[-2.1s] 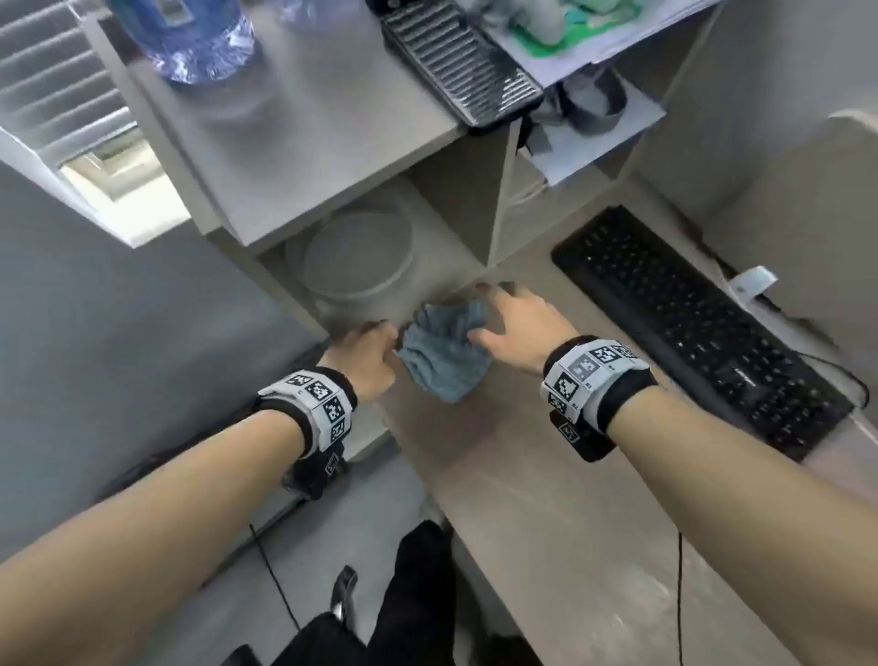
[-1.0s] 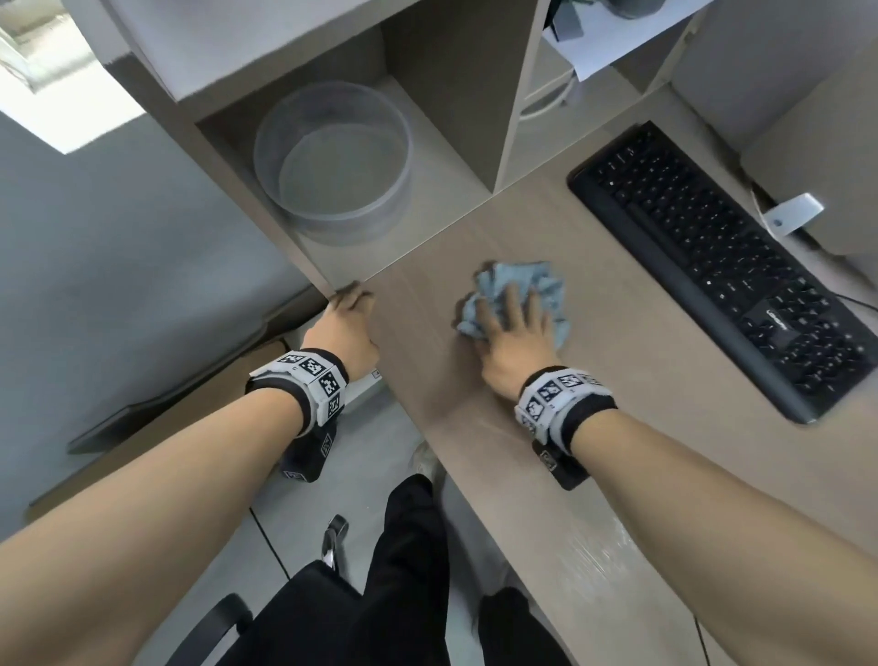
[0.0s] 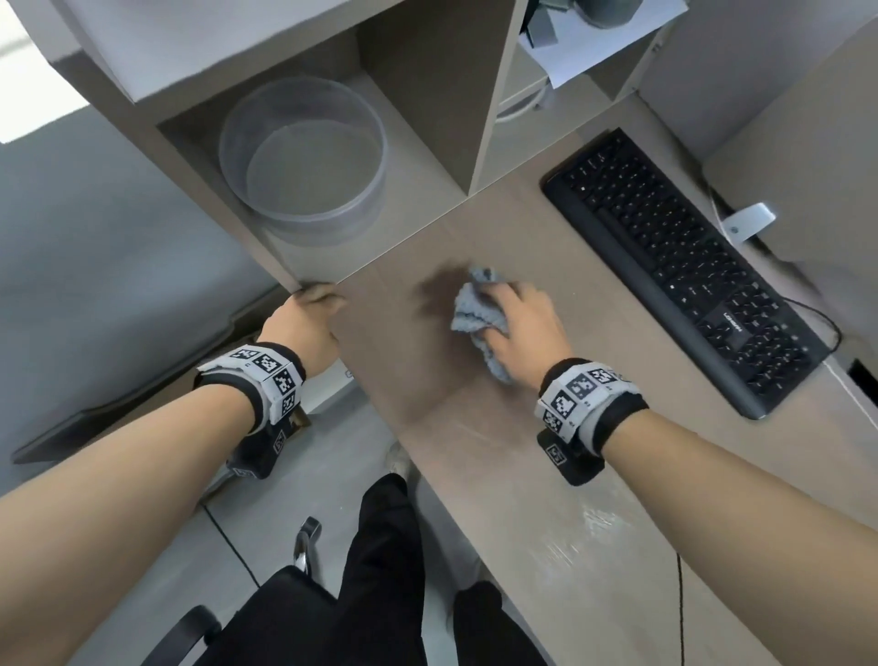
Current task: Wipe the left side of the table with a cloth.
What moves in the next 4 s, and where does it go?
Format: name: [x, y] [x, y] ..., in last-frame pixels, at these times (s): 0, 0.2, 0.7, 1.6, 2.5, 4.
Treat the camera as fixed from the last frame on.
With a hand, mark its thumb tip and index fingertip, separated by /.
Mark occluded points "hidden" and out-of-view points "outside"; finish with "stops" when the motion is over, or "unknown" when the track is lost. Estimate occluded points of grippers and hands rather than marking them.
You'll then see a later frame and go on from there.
light blue cloth: [480, 317] [599, 286] [454, 305] [464, 302] [419, 390] [444, 424]
left hand: [324, 329]/[350, 302] [324, 333]/[348, 304] [312, 329]/[347, 297] [299, 336]/[319, 307] [335, 347]/[337, 314] [355, 345]/[372, 307]
right hand: [489, 328]/[485, 286] [569, 308]/[588, 282] [460, 305]/[436, 318] [481, 324]/[471, 295] [450, 406]/[424, 384] [455, 431]/[444, 413]

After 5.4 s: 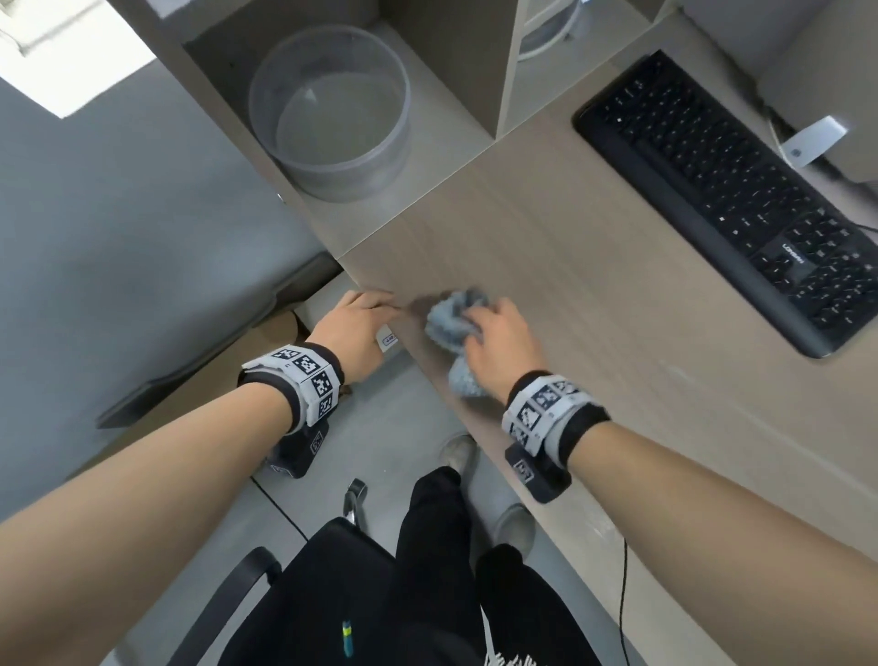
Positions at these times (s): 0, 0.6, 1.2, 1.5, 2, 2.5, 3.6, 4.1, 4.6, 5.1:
light blue cloth: [458, 334] [613, 325] [628, 385] [737, 331] [722, 310] [766, 346] [579, 417] [674, 416] [662, 380] [584, 414]
left hand: [361, 338]/[401, 315] [436, 307]/[451, 277] [526, 292]/[541, 263] [521, 288]/[547, 259] [518, 282]/[550, 259] [513, 283]/[548, 258] [489, 377]/[511, 344] [476, 375]/[498, 346] [461, 380]/[498, 346] [464, 378]/[500, 347]
right hand: [470, 333]/[461, 316] [627, 340]/[620, 315] [651, 421]/[632, 383] [693, 383]/[726, 335] [679, 347]/[726, 306] [773, 383]/[765, 355] [568, 458]/[569, 428] [666, 461]/[671, 422] [661, 423]/[663, 386] [613, 446]/[596, 408]

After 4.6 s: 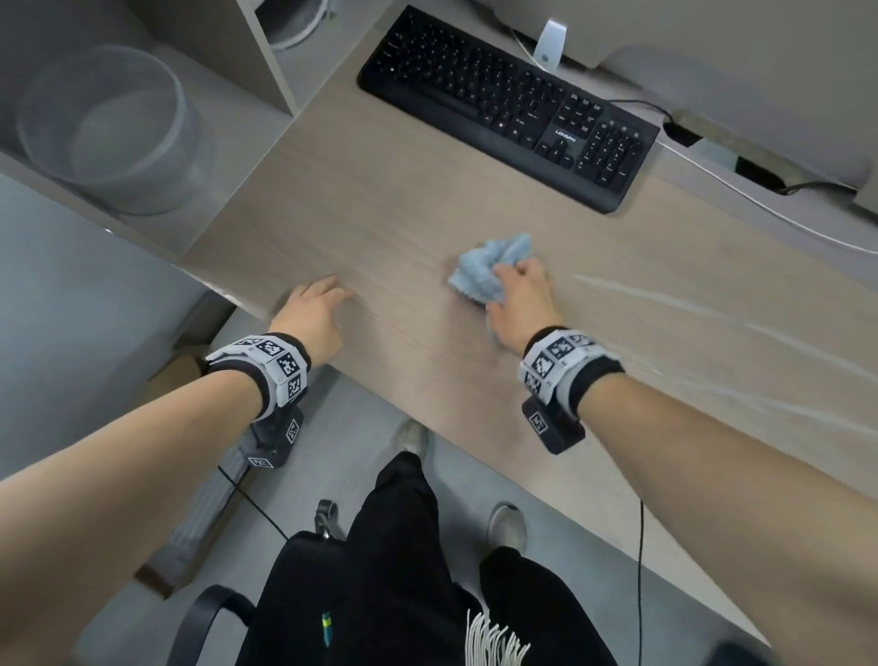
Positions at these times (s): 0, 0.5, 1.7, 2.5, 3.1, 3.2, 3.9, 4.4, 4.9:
light blue cloth: [488, 268] [432, 319] [526, 277] [590, 298] [558, 376] [641, 368] [558, 379] [511, 402] [636, 381]
left hand: [320, 330]/[350, 292] [320, 326]/[352, 292] [468, 252]/[474, 230] [459, 247]/[477, 228] [472, 268]/[502, 254] [475, 267]/[501, 252] [458, 272]/[498, 258] [454, 278]/[497, 259] [476, 273]/[507, 258]
right hand: [499, 303]/[494, 275] [463, 336]/[443, 311] [522, 314]/[520, 296] [606, 324]/[607, 283] [564, 406]/[552, 383] [636, 391]/[637, 367] [550, 415]/[542, 396] [506, 434]/[495, 425] [605, 413]/[612, 384]

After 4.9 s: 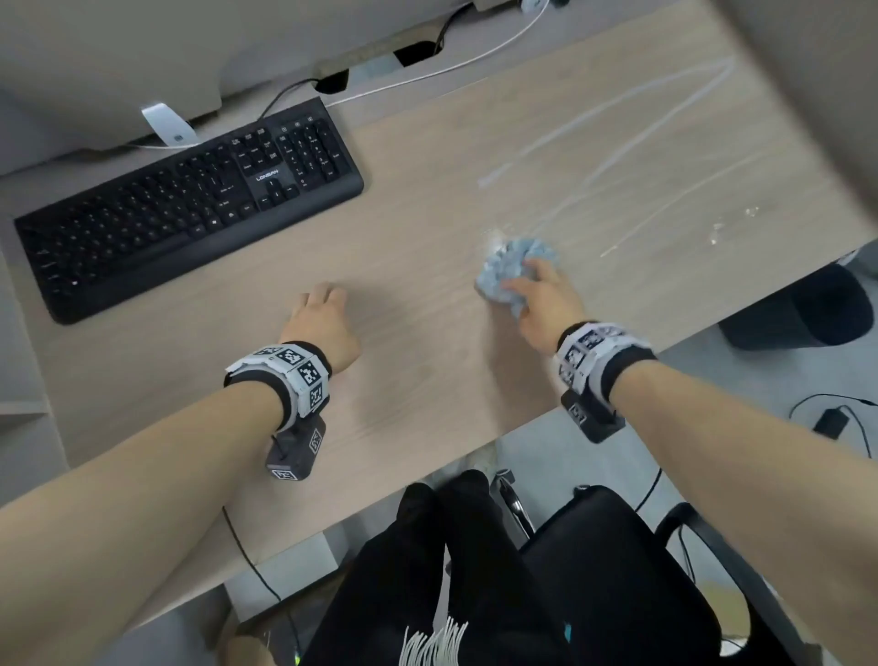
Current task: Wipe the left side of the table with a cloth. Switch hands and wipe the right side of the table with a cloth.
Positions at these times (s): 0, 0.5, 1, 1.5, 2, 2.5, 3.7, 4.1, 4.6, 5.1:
light blue cloth: [512, 271] [556, 211] [469, 197] [446, 187] [453, 157] [478, 201] [536, 252] [563, 267] [564, 298] [573, 339]
left hand: [339, 338]/[343, 299] [388, 275]/[389, 234] [401, 239]/[404, 200] [408, 227]/[408, 194] [403, 236]/[407, 195] [409, 225]/[409, 201] [514, 284]/[557, 265] [539, 298]/[582, 276] [527, 324]/[581, 317] [537, 357]/[595, 352]
right hand: [521, 311]/[503, 289] [568, 236]/[554, 215] [490, 236]/[461, 220] [470, 224]/[437, 215] [469, 200]/[436, 184] [500, 218]/[476, 197] [630, 290]/[627, 289] [657, 283]/[646, 288] [667, 313]/[661, 311] [670, 367]/[674, 343]

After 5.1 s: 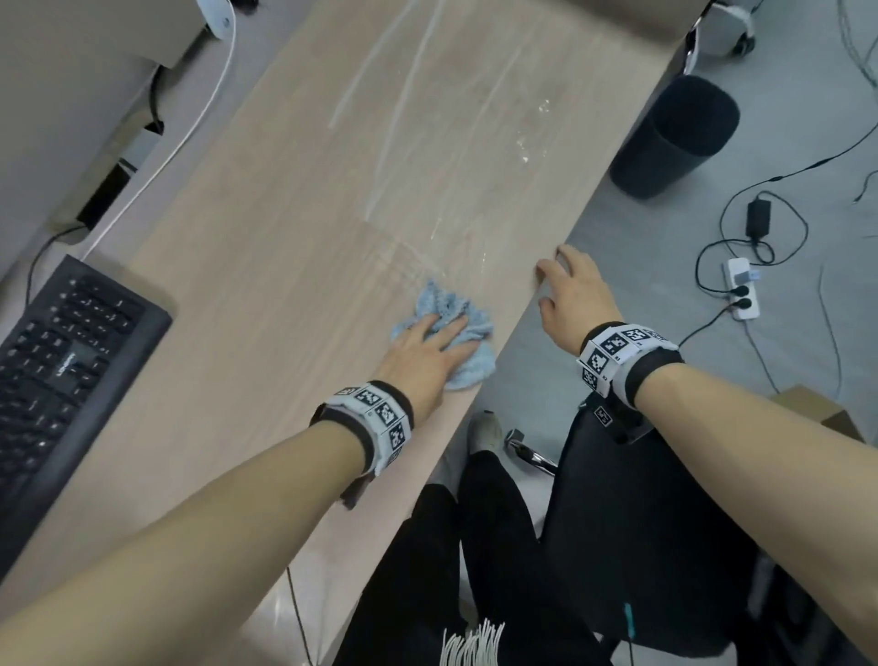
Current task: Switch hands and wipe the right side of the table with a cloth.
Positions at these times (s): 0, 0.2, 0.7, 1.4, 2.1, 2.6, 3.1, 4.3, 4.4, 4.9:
light blue cloth: [449, 334] [476, 304] [438, 227] [502, 200] [498, 190] [312, 117] [522, 146] [578, 148] [537, 145] [509, 162]
left hand: [426, 371]/[475, 333] [460, 350]/[506, 307] [437, 271]/[464, 224] [497, 240]/[529, 198] [494, 231]/[527, 188] [330, 154]/[327, 117] [505, 178]/[546, 141] [561, 181]/[595, 141] [533, 177]/[548, 140] [510, 192]/[515, 156]
right hand: [550, 303]/[543, 277] [566, 298]/[561, 275] [573, 245]/[572, 253] [581, 236]/[574, 250] [584, 233]/[583, 243] [608, 196]/[605, 200] [602, 193]/[604, 196] [678, 172]/[655, 174] [672, 172]/[649, 173] [648, 177]/[631, 183]

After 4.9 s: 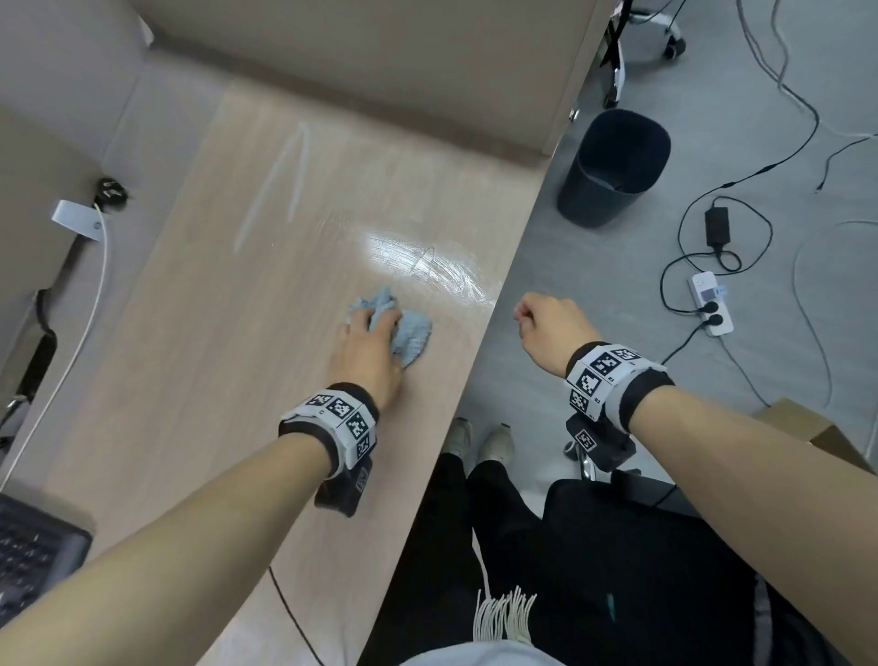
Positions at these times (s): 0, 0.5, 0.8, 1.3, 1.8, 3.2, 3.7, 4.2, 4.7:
light blue cloth: [391, 325] [449, 338] [423, 342] [412, 284] [479, 235] [291, 164] [170, 243] [195, 172] [329, 172]
left hand: [396, 357]/[398, 316] [457, 338]/[432, 301] [425, 329]/[433, 315] [305, 317]/[301, 304] [307, 320]/[302, 299] [176, 317]/[174, 311] [141, 343]/[135, 340] [143, 340]/[137, 339] [176, 320]/[163, 308]
right hand: [531, 323]/[518, 325] [489, 345]/[484, 311] [418, 361]/[412, 297] [392, 339]/[387, 301] [469, 263]/[472, 240] [317, 218]/[272, 173] [214, 276]/[154, 267] [223, 214]/[180, 195] [326, 221]/[307, 177]

